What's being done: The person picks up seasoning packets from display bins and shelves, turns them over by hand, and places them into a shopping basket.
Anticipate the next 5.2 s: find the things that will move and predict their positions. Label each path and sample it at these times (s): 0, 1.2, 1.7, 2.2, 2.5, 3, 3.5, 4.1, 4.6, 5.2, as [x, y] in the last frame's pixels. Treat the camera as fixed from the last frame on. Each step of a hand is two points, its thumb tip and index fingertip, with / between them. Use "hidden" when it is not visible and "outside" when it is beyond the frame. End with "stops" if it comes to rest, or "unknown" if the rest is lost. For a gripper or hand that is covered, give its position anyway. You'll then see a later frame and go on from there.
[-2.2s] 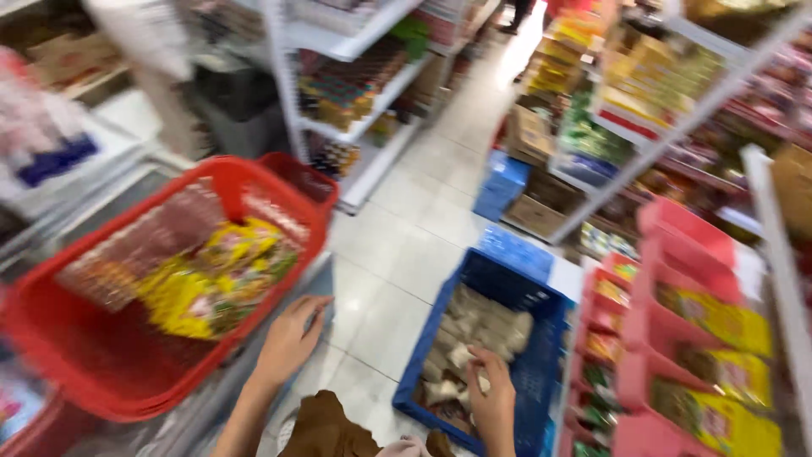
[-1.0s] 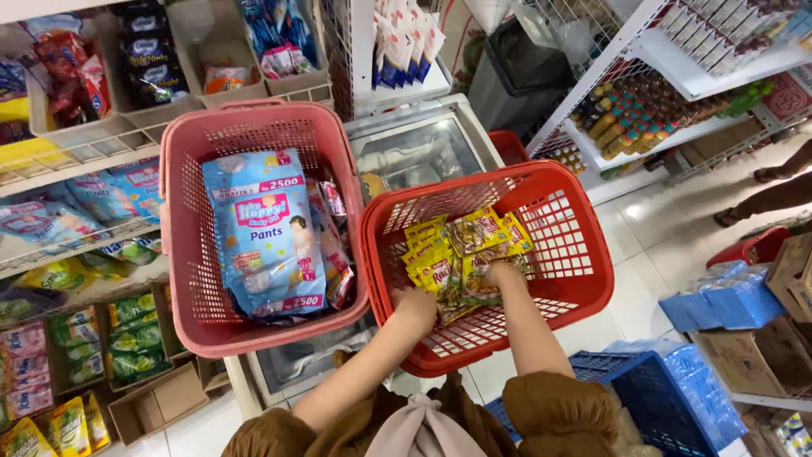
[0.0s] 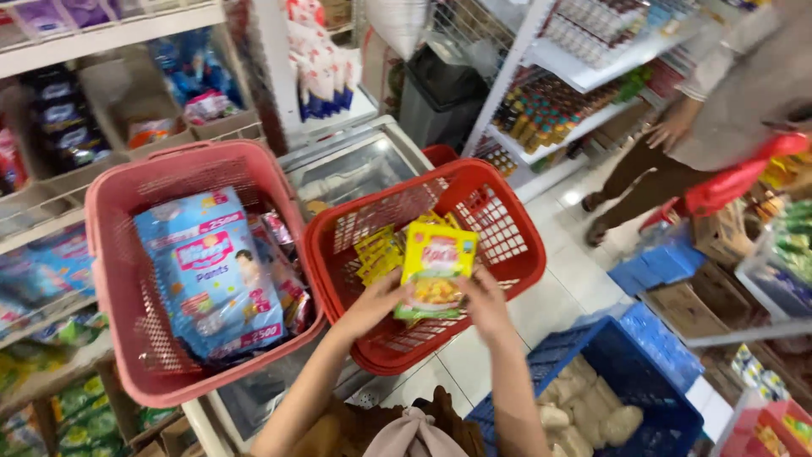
yellow-green Racik Sayur Asem packet: [435, 269] [156, 449] outside outside [22, 380] [105, 351] [269, 328] [509, 355] outside outside
left hand: [410, 292]/[413, 272] outside/[174, 430] outside outside/[55, 404] [38, 420]/[88, 372] [109, 397]/[135, 349] [240, 375]/[246, 341] [457, 379]/[460, 350] outside/[670, 441] [771, 439]/[787, 433]
right hand: [459, 280]/[455, 269] [244, 444]/[238, 417] outside/[130, 440] outside outside [131, 344]/[145, 288] [286, 367]/[320, 317] [515, 407]/[542, 372] outside outside

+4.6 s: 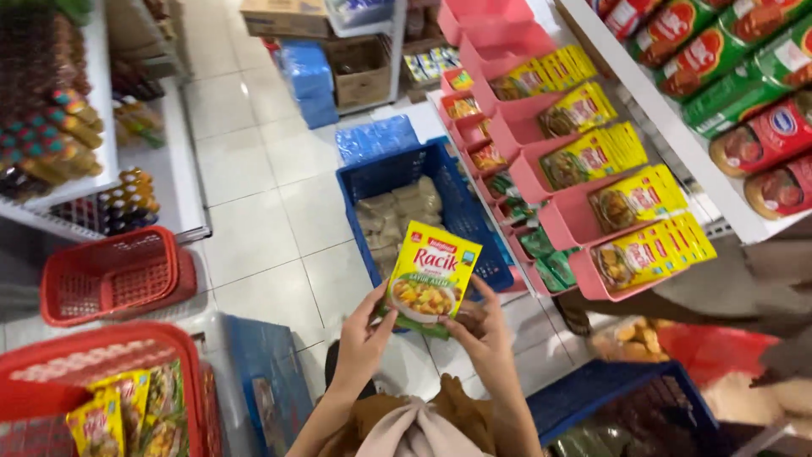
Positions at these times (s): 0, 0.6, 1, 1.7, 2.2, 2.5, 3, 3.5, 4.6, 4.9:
yellow-green Racik Sayur Asem packet: [431, 277] [458, 174] [535, 103] [529, 87] stops
yellow Racik tempeh seasoning packet: hidden hidden hidden hidden hidden hidden hidden hidden outside [264, 365]
left hand: [394, 316]/[389, 287] [419, 189]/[421, 171] [471, 129]/[484, 107] [474, 123]/[488, 95] [415, 192]/[424, 160] [360, 264]/[359, 236] [153, 429]/[136, 414] outside outside [266, 402]/[280, 363]
right hand: [448, 326]/[472, 281] [446, 214]/[454, 198] [515, 128]/[527, 120] [516, 115]/[522, 107] [442, 187]/[443, 178] [389, 235]/[384, 221] [275, 337]/[261, 331] [153, 438]/[139, 427] outside [263, 444]/[240, 403]

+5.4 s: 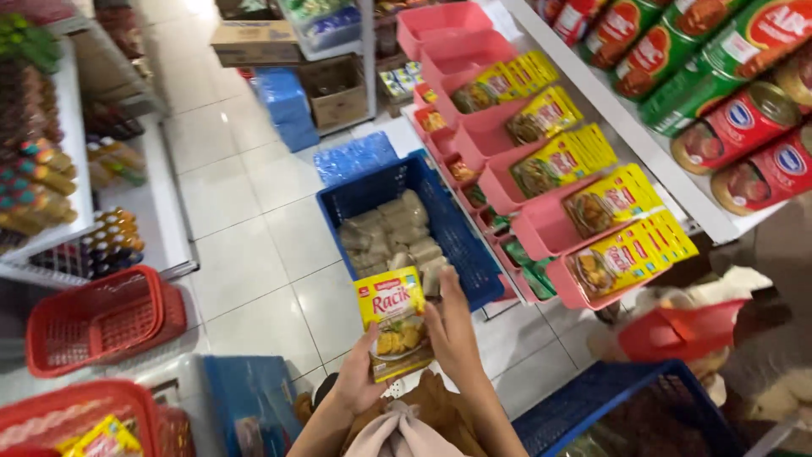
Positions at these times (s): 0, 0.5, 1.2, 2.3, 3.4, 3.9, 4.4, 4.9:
yellow Racik tempeh seasoning packet: [395, 322] [465, 294] [604, 297] [612, 251] hidden hidden hidden hidden
yellow Racik tempeh seasoning packet: hidden hidden hidden hidden hidden hidden [135, 434] outside
left hand: [371, 325]/[404, 320] [454, 274]/[474, 290] [554, 291]/[577, 277] [524, 271]/[544, 256] outside outside outside outside
right hand: [428, 307]/[442, 270] [510, 312]/[527, 288] [610, 306]/[617, 298] [588, 257]/[605, 242] outside outside outside/[171, 417] outside

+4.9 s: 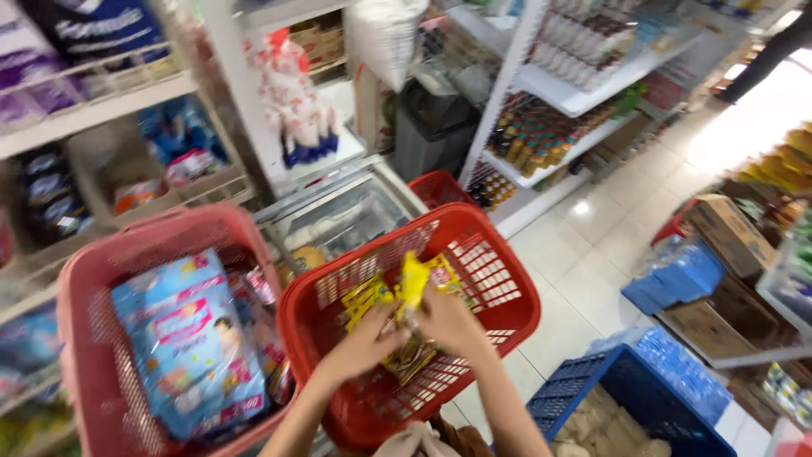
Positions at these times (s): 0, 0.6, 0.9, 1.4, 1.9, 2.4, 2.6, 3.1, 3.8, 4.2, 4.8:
yellow Racik tempeh seasoning packet: [411, 292] [475, 357] [507, 378] [661, 455] outside outside outside outside outside stops
left hand: [402, 336]/[398, 305] [450, 376]/[465, 372] [480, 384]/[494, 401] [627, 435]/[637, 417] outside outside outside outside outside outside/[614, 456] [387, 365]/[388, 349]
right hand: [416, 314]/[421, 305] [484, 393]/[499, 368] [511, 430]/[526, 404] outside outside outside outside outside outside outside [476, 374]/[474, 362]

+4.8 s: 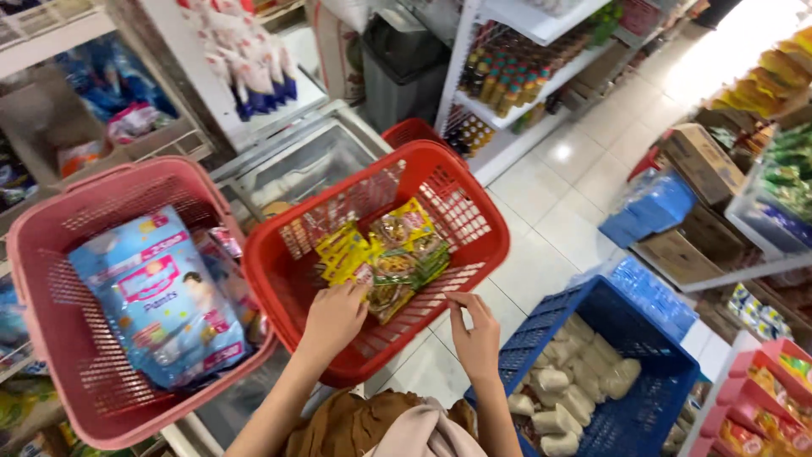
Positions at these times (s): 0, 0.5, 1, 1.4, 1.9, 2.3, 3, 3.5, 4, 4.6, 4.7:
yellow Racik Ikan Goreng packet: hidden hidden hidden [385, 267] [464, 322] [476, 366] [636, 413] outside outside outside outside
left hand: [365, 304]/[365, 288] [368, 324]/[362, 308] [369, 316]/[359, 303] [379, 310]/[386, 281] [437, 351]/[459, 328] [465, 344]/[480, 367] [619, 405]/[623, 395] outside outside [802, 441]/outside [804, 441]/outside
right hand: [453, 305]/[452, 294] [371, 273]/[384, 266] [374, 293]/[379, 279] [389, 311]/[393, 302] [421, 350]/[458, 310] [524, 391]/[522, 367] outside outside outside outside outside

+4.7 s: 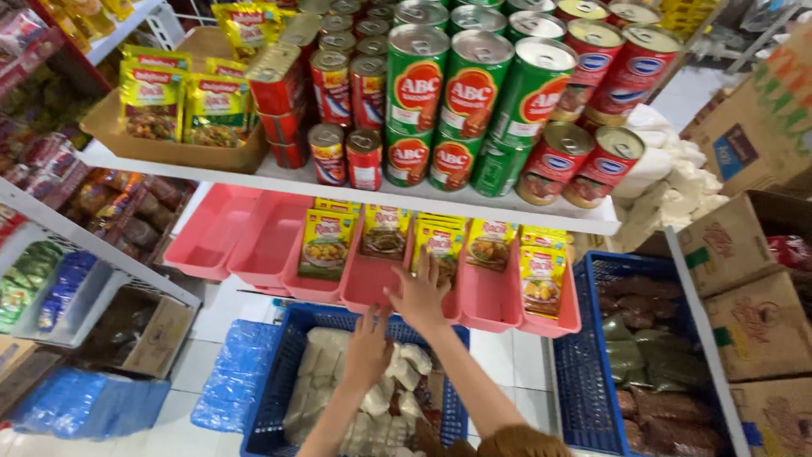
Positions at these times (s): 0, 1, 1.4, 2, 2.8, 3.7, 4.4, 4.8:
yellow Racik Ikan Goreng packet: hidden hidden hidden hidden hidden outside outside [462, 421]
left hand: [389, 341]/[387, 305] outside/[471, 437] outside outside outside outside outside [454, 435]/[458, 409]
right hand: [390, 294]/[397, 272] [551, 427]/[540, 416] outside/[523, 455] outside outside outside outside [504, 420]/[487, 388]

